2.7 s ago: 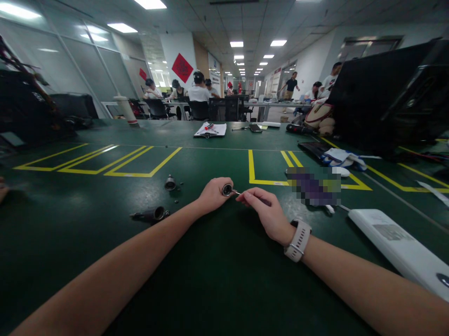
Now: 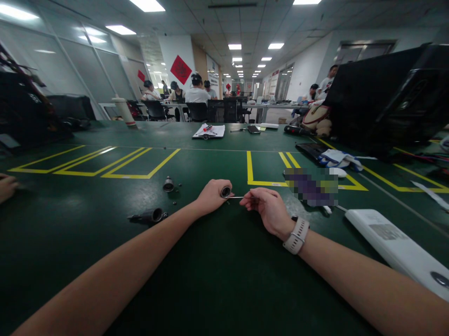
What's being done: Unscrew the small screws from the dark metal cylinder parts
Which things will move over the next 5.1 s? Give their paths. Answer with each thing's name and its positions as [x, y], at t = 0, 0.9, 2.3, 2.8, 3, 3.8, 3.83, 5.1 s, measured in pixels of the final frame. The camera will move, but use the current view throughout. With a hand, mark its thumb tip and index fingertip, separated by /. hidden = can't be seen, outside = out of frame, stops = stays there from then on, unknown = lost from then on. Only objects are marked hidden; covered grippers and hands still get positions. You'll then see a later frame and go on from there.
left hand: [234, 195]/[228, 195] [234, 194]/[228, 195] [224, 195]/[229, 191] stops
right hand: [250, 190]/[246, 197] [241, 196]/[233, 199] [247, 191]/[242, 194] [247, 190]/[241, 195] [248, 190]/[242, 194] [245, 194]/[239, 200] [244, 195]/[238, 201] [248, 190]/[243, 197]

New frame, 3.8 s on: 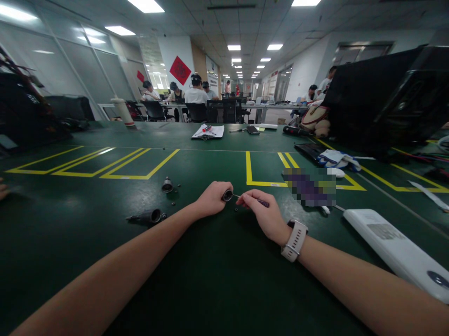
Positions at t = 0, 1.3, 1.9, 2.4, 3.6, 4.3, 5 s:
right hand: [243, 195]/[237, 202] [247, 191]/[242, 197] [248, 191]/[243, 197] [248, 192]/[245, 199] [254, 193]/[251, 201] [241, 198]/[236, 207] [241, 199]/[236, 207]

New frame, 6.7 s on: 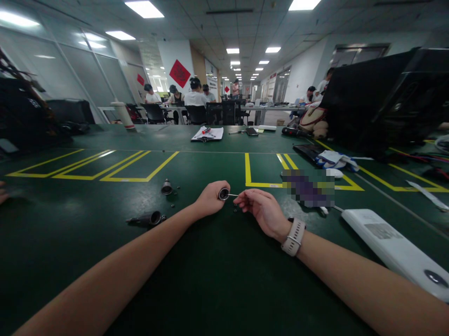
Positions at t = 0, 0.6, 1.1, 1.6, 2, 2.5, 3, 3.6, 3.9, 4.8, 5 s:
dark metal cylinder housing with silver rim: [223, 193] [223, 193] [223, 193] [224, 196] [225, 195] [224, 191] [229, 195] [229, 210] [229, 247] [226, 203] [225, 214]
purple-handled screwdriver: [246, 197] [246, 198] [246, 200] [248, 198] [250, 199] [259, 194] [246, 196] [238, 219] [241, 267] [275, 246] [274, 248]
left hand: [222, 197]/[227, 196] [221, 195]/[226, 196] [221, 196]/[226, 196] [223, 199]/[228, 199] [223, 199]/[228, 199] [223, 197]/[227, 194] [231, 200]/[233, 194] [228, 218]/[232, 213] [226, 257]/[232, 248] [235, 211]/[234, 201] [235, 223]/[235, 205]
right hand: [246, 191]/[240, 197] [243, 194]/[238, 199] [243, 194]/[238, 199] [247, 192]/[243, 199] [248, 194]/[246, 201] [254, 189]/[251, 195] [240, 197]/[235, 194] [235, 224]/[230, 223] [245, 273]/[231, 272] [270, 229]/[261, 246] [267, 233]/[258, 249]

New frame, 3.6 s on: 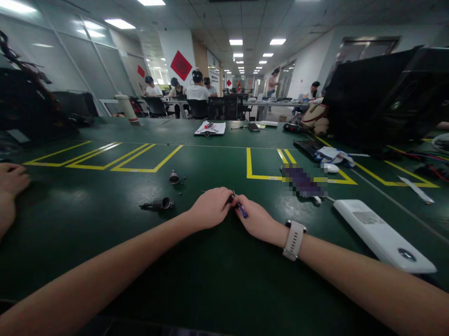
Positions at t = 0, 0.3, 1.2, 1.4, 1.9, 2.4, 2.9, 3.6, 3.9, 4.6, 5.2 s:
dark metal cylinder housing with silver rim: [231, 198] [231, 227] [230, 188] [229, 198] [234, 211] [238, 218] [235, 221] [231, 212] [234, 209] [238, 212] [239, 216]
purple-handled screwdriver: [239, 205] [241, 243] [271, 224] [270, 226] [272, 240] [269, 245] [266, 254] [273, 237] [271, 233] [273, 228] [272, 242]
left hand: [230, 204]/[233, 200] [228, 235]/[233, 229] [237, 195]/[237, 188] [237, 205]/[237, 191] [232, 219]/[239, 200] [241, 225]/[244, 209] [239, 222]/[243, 213] [237, 217]/[237, 204] [240, 217]/[238, 202] [241, 212]/[242, 203] [245, 220]/[245, 209]
right hand: [237, 209]/[232, 208] [244, 248]/[233, 246] [267, 210]/[259, 225] [264, 214]/[256, 228] [263, 237]/[260, 248] [264, 254]/[251, 240] [259, 260]/[246, 248] [264, 234]/[260, 248] [261, 227]/[259, 241] [269, 218]/[266, 230] [264, 247]/[253, 238]

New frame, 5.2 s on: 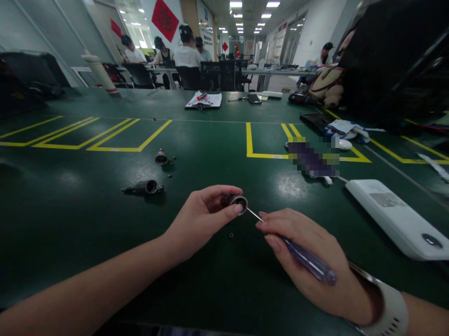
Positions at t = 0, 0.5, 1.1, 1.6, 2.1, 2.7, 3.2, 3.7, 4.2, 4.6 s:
dark metal cylinder housing with silver rim: [237, 203] [233, 208] [227, 194] [228, 195] [229, 195] [230, 196] [231, 199] [231, 197] [237, 203] [242, 208]
purple-handled screwdriver: [282, 239] [271, 251] [272, 223] [270, 239] [279, 248] [269, 227] [267, 228] [272, 238] [278, 242] [275, 248]
left hand: [245, 208]/[245, 194] [240, 210]/[243, 197] [230, 199]/[234, 184] [223, 196]/[234, 184] [223, 196]/[235, 184] [223, 196]/[235, 184] [225, 198]/[237, 187] [227, 199]/[237, 186] [239, 207]/[245, 190] [245, 211]/[250, 195]
right hand: [271, 244]/[257, 234] [261, 252]/[247, 243] [265, 217]/[262, 230] [258, 239]/[255, 250] [268, 248]/[257, 250] [258, 225]/[253, 238] [255, 222]/[253, 237] [262, 233]/[258, 249] [268, 248]/[259, 241] [263, 250]/[253, 246]

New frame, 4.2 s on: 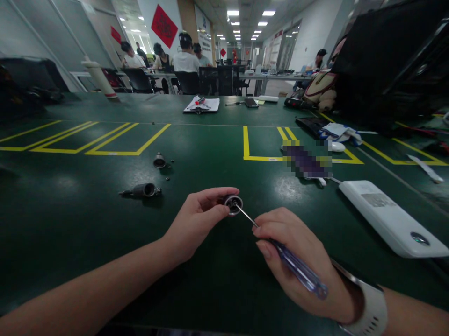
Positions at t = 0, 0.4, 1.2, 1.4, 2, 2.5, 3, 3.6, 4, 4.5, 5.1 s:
dark metal cylinder housing with silver rim: [233, 204] [238, 209] [233, 210] [227, 195] [215, 153] [221, 157] [227, 164] [226, 163] [226, 164] [228, 167] [226, 164]
purple-handled screwdriver: [271, 241] [268, 247] [270, 248] [273, 235] [260, 175] [245, 163] [249, 174] [250, 170] stops
left hand: [235, 208]/[241, 192] [240, 212]/[246, 196] [238, 210]/[245, 199] [234, 210]/[237, 183] [226, 158]/[216, 151] [230, 164]/[223, 160] [229, 164]/[230, 167] stops
right hand: [262, 247]/[253, 240] [257, 249]/[247, 245] [259, 250]/[248, 246] [263, 244]/[255, 240] [247, 173]/[245, 179] [249, 157]/[240, 162] [245, 168]/[237, 177] [250, 162]/[242, 171] [254, 160]/[248, 168] [249, 165]/[242, 174] [252, 161]/[245, 169]

